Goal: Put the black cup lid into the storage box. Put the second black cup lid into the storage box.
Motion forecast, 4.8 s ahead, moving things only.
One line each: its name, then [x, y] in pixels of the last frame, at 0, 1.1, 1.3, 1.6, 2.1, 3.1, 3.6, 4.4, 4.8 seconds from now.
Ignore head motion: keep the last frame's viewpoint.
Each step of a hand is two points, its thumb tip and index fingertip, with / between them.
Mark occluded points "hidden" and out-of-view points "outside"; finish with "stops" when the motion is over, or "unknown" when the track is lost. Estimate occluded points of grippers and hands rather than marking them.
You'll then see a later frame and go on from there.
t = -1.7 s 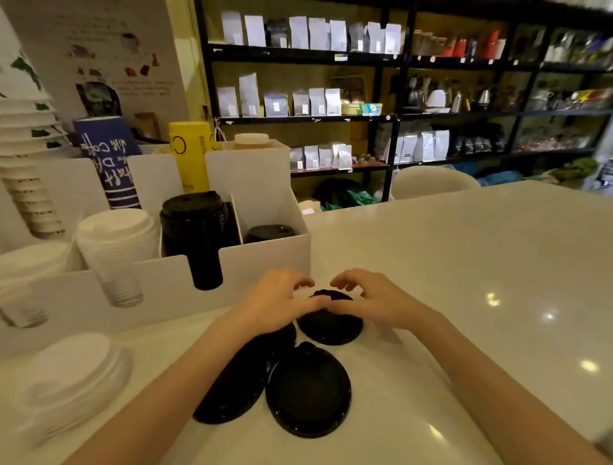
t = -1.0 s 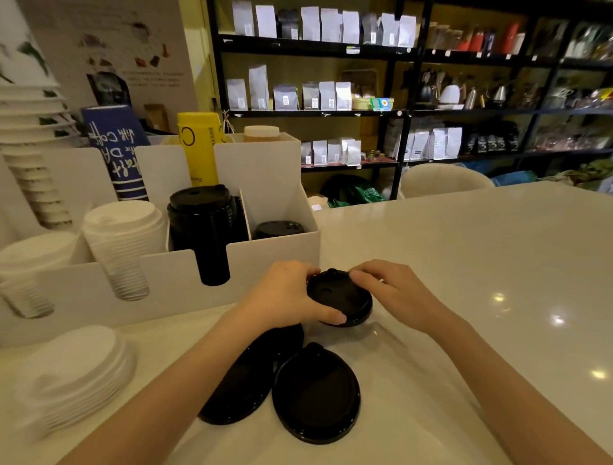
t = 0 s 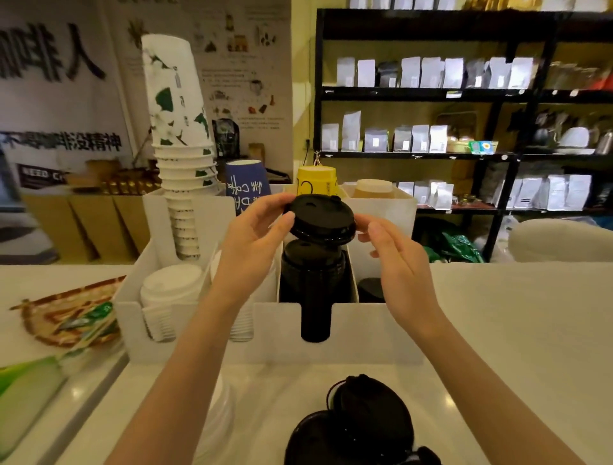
black cup lid: [321, 219] [317, 247] [318, 249] [320, 248] [317, 255] [316, 255] hidden hidden hidden
black cup lid: [371, 413] [371, 413] [371, 413] [371, 413] [371, 413] [366, 382] [350, 270] [320, 239] [313, 245]
left hand: [292, 215]/[298, 194] [324, 253]/[316, 228] [326, 257]/[305, 226] [327, 257]/[309, 226] [349, 283]/[352, 267] [374, 432]/[365, 350] [363, 324]/[340, 235] [305, 253]/[309, 225] [320, 260]/[314, 227]
right hand: [375, 225]/[349, 212] [355, 247]/[344, 262] [351, 252]/[337, 258] [339, 274]/[337, 244] [384, 393]/[379, 331] [387, 423]/[395, 365] [367, 301]/[382, 249] [335, 255]/[339, 226] [330, 262]/[334, 236]

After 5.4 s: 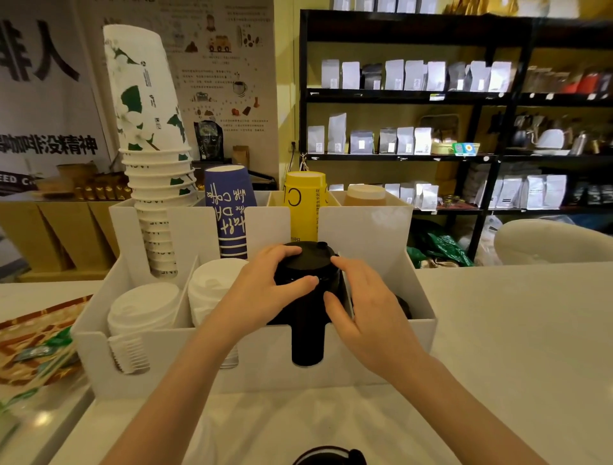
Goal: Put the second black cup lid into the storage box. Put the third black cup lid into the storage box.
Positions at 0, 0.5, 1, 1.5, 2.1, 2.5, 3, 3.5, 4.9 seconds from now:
black cup lid: [329, 457] [329, 457] [329, 457] outside [315, 384] [311, 261] [302, 249] [304, 253] [307, 254]
left hand: [316, 273]/[306, 239] [315, 275]/[305, 236] [323, 413]/[318, 356] outside/[328, 444] outside/[322, 350] [331, 323]/[298, 243] [311, 271]/[286, 223] [309, 269]/[292, 231] [315, 263]/[295, 227]
right hand: [324, 291]/[323, 254] [337, 326]/[339, 271] outside/[349, 416] outside [346, 459]/[338, 383] [342, 284]/[347, 247] [320, 271]/[325, 232] [322, 277]/[332, 232] [345, 321]/[365, 254]

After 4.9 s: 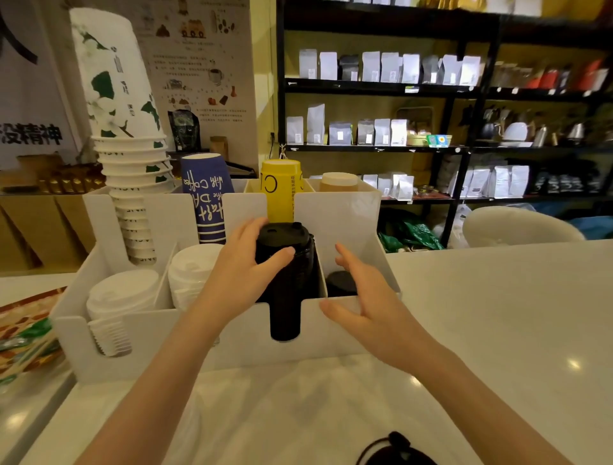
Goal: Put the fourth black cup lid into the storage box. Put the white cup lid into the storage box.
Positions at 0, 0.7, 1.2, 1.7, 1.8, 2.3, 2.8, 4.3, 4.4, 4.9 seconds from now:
black cup lid: [284, 237] [282, 251] [282, 251] [282, 251] [282, 251] hidden hidden hidden hidden hidden
black cup lid: [397, 454] [397, 454] outside [372, 393] [366, 360] [321, 220] [279, 222] [277, 235] stops
stack of white cup lids: [185, 433] [185, 433] [185, 433] [185, 433] [185, 433] [185, 433] [185, 433] [185, 433] [185, 433] [138, 440]
left hand: [290, 244]/[271, 211] [416, 437]/[406, 368] outside outside/[383, 388] [391, 456]/[363, 352] [319, 240]/[296, 199] [263, 211]/[267, 199] [214, 285]/[202, 243] [183, 312]/[162, 264] outside/[110, 377]
right hand: [318, 295]/[336, 235] outside/[449, 424] outside outside/[397, 396] [386, 440]/[388, 356] [335, 234]/[341, 203] [328, 218]/[300, 220] [262, 273]/[270, 221] [231, 308]/[232, 248] outside/[170, 366]

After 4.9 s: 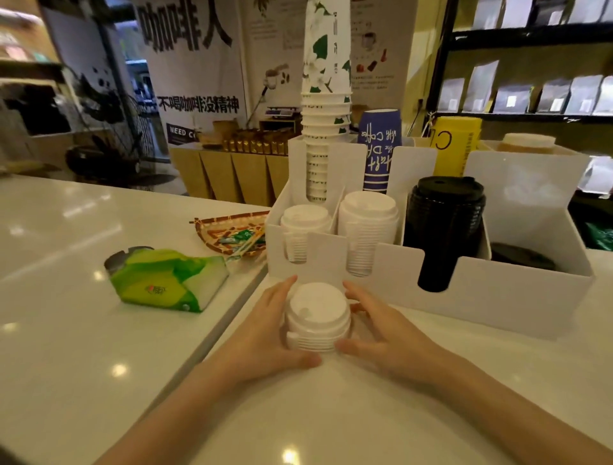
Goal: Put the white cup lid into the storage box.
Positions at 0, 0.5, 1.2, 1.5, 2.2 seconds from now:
stack of white cup lids: [317, 315] [315, 312] [297, 185] [308, 196] [305, 207]
left hand: [326, 362]/[299, 271] [321, 346]/[307, 280] [304, 202]/[277, 159] [314, 209]/[291, 177] [313, 225]/[295, 197]
right hand: [329, 344]/[338, 276] [334, 338]/[333, 288] [317, 163]/[310, 157] [325, 180]/[321, 186] [318, 191]/[328, 206]

